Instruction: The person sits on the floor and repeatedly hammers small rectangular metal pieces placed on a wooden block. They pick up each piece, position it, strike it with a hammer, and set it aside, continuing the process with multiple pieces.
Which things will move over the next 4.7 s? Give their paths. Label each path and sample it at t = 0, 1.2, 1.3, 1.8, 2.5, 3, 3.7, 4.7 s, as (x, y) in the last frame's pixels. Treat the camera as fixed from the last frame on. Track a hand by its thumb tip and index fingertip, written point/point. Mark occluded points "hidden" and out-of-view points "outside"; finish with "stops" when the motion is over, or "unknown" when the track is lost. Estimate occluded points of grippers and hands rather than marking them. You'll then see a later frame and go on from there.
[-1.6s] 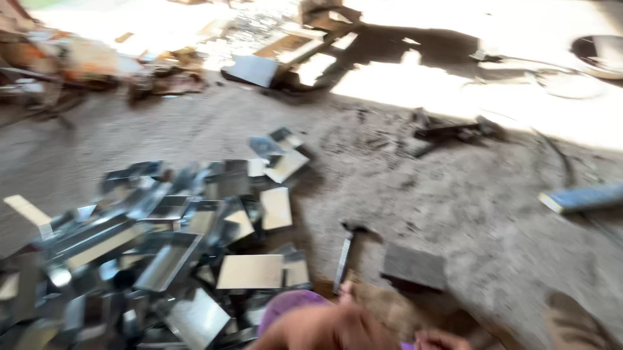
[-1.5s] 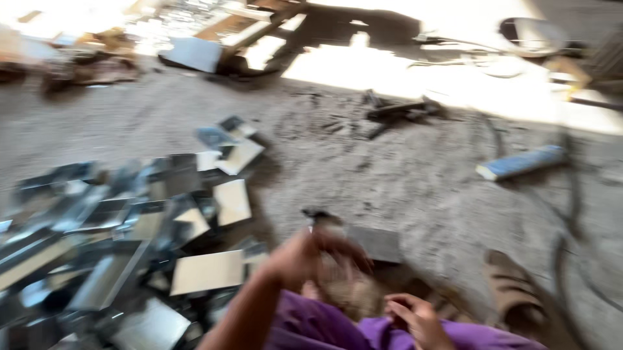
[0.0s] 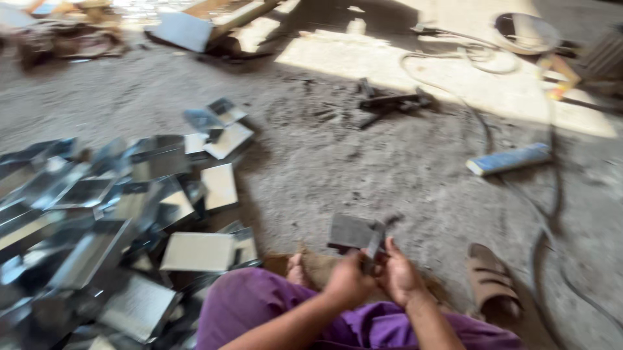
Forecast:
ball-peen hammer: (376, 243) (382, 269) (388, 281) (424, 295) (388, 263) (362, 243) (372, 254) (355, 228)
rectangular sheet-metal tray: hidden (182, 225) (246, 215) (343, 241) (341, 230) (335, 233) (340, 231) (322, 242)
left hand: (373, 276)/(366, 261) (184, 234)/(175, 230) (235, 227)/(227, 220) (319, 253)/(319, 252) (343, 261)/(338, 210) (339, 262)/(338, 211) (343, 263)/(340, 212) (329, 235)/(311, 216)
right hand: (389, 248)/(376, 252) (385, 265)/(388, 265) (385, 268)/(386, 269) (408, 290)/(411, 280) (390, 288)/(399, 276) (379, 278)/(380, 264) (383, 284)/(388, 266) (375, 261)/(378, 253)

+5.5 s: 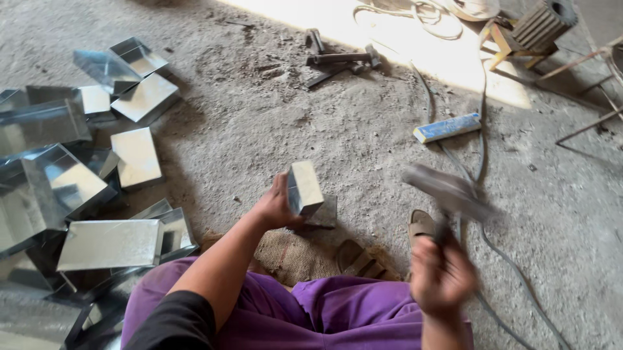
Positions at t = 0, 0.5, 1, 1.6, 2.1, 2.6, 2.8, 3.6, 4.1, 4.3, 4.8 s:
ball-peen hammer: (445, 222) (371, 220) (408, 206) (345, 217) (359, 219) (444, 204) (514, 235) (327, 179) (358, 202) (374, 222) (337, 226)
rectangular sheet-metal tray: (305, 189) (310, 182) (277, 209) (285, 203) (314, 183) (319, 200) (319, 200) (315, 201) (316, 202) (307, 217) (284, 193)
left hand: (307, 217)/(289, 168) (311, 215)/(288, 164) (284, 204)/(264, 176) (292, 216)/(273, 177) (288, 176)/(281, 157) (296, 196)/(297, 181) (298, 198)/(298, 184) (298, 198)/(295, 181) (297, 202)/(295, 180) (300, 197)/(302, 195) (287, 204)/(309, 183)
right hand: (424, 245)/(417, 245) (364, 240)/(368, 222) (395, 233)/(393, 225) (343, 231)/(348, 224) (354, 236)/(363, 229) (421, 226)/(430, 216) (410, 233)/(414, 225) (331, 200)/(334, 173) (355, 222)/(364, 202) (365, 235)/(371, 223) (338, 235)/(339, 222)

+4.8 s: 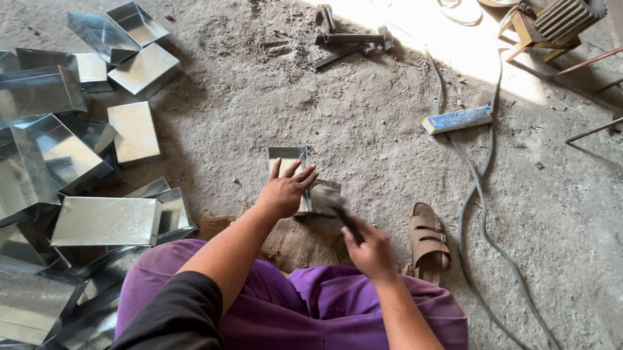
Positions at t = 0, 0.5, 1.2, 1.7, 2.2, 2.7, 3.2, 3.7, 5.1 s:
ball-peen hammer: (345, 218) (335, 220) (346, 217) (362, 213) (332, 217) (348, 215) (375, 207) (448, 179) (361, 203)
rectangular sheet-metal tray: (290, 180) (289, 179) (291, 182) (292, 177) (292, 177) (294, 181) (321, 180) (327, 186) (292, 186)
left hand: (293, 191)/(315, 171) (290, 192)/(318, 169) (281, 166)/(275, 130) (274, 173)/(273, 167) (274, 173)/(272, 163) (281, 177)/(297, 150) (301, 167)/(302, 154) (308, 181)/(308, 159) (303, 188)/(315, 177)
right hand: (345, 227)/(347, 213) (340, 232)/(344, 218) (345, 234)/(350, 231) (353, 226)/(358, 212) (335, 233)/(338, 215) (346, 231)/(353, 221) (369, 228)/(372, 226) (414, 189)/(404, 177) (356, 211)/(360, 203)

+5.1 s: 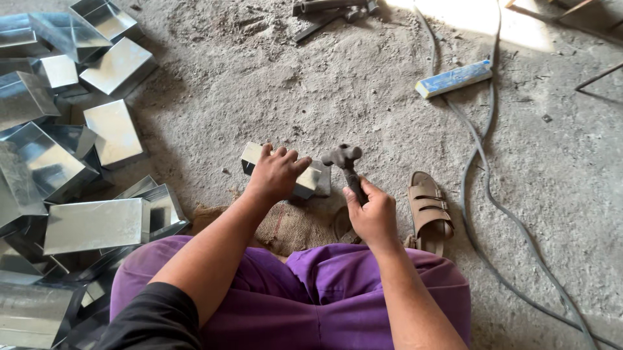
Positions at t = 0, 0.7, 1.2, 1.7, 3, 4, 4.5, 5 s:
ball-peen hammer: (352, 181) (370, 181) (365, 176) (332, 193) (373, 185) (350, 185) (514, 218) (356, 141)
rectangular sheet-metal tray: (282, 171) (294, 182) (291, 180) (279, 170) (291, 184) (276, 175) (315, 171) (319, 165)
left hand: (294, 171)/(306, 159) (287, 179)/(295, 154) (302, 201)/(293, 153) (290, 198)/(280, 145) (281, 177)/(241, 146) (287, 173)/(293, 164) (293, 168)/(292, 155) (296, 167)/(295, 155)
right hand: (347, 190)/(352, 181) (358, 189)/(360, 188) (355, 182)/(357, 178) (331, 201)/(334, 190) (365, 184)/(363, 195) (347, 194)/(351, 192) (548, 223)/(517, 213) (342, 163)/(345, 146)

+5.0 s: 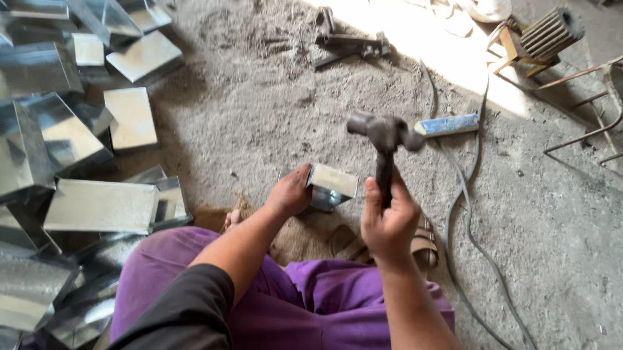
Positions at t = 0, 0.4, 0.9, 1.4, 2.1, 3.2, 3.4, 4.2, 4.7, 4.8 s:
ball-peen hammer: (385, 170) (381, 193) (348, 211) (365, 214) (346, 211) (344, 209) (370, 206) (384, 205) (411, 207) (470, 235)
rectangular sheet-metal tray: (331, 187) (313, 192) (286, 185) (290, 191) (296, 182) (278, 194) (305, 177) (306, 167) (283, 188) (278, 193)
left hand: (309, 185)/(309, 173) (310, 186)/(315, 173) (300, 189)/(308, 181) (305, 192)/(311, 179) (297, 212)/(302, 160) (294, 193)/(273, 159) (303, 197)/(280, 136) (303, 199)/(285, 145) (289, 203)/(285, 151) (283, 189)/(268, 156)
right hand: (369, 187)/(373, 173) (371, 203)/(372, 197) (349, 224)/(351, 218) (362, 219)/(364, 217) (346, 218)/(349, 211) (341, 217)/(343, 211) (365, 218)/(364, 217) (369, 220)/(367, 217) (399, 218)/(396, 217) (454, 241)/(452, 227)

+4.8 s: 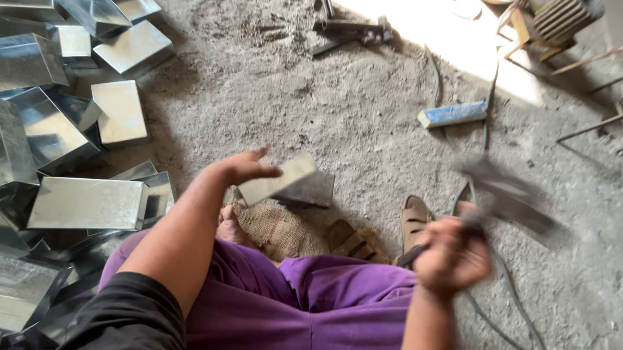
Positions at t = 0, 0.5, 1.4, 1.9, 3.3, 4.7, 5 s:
ball-peen hammer: (472, 222) (338, 190) (342, 191) (359, 210) (345, 203) (345, 199) (349, 197)
rectangular sheet-metal tray: (276, 181) (259, 182) (288, 173) (287, 176) (283, 185) (434, 59) (434, 59)
left hand: (280, 177)/(265, 143) (270, 176)/(258, 149) (301, 200)/(291, 145) (275, 182)/(293, 143) (278, 217)/(288, 159) (175, 152)/(148, 132) (76, 165)/(43, 160)
right hand: (455, 228)/(453, 213) (335, 199)/(338, 195) (341, 202)/(345, 195) (351, 206)/(351, 205) (338, 200)/(336, 203) (333, 204)/(341, 207) (337, 203)/(343, 203)

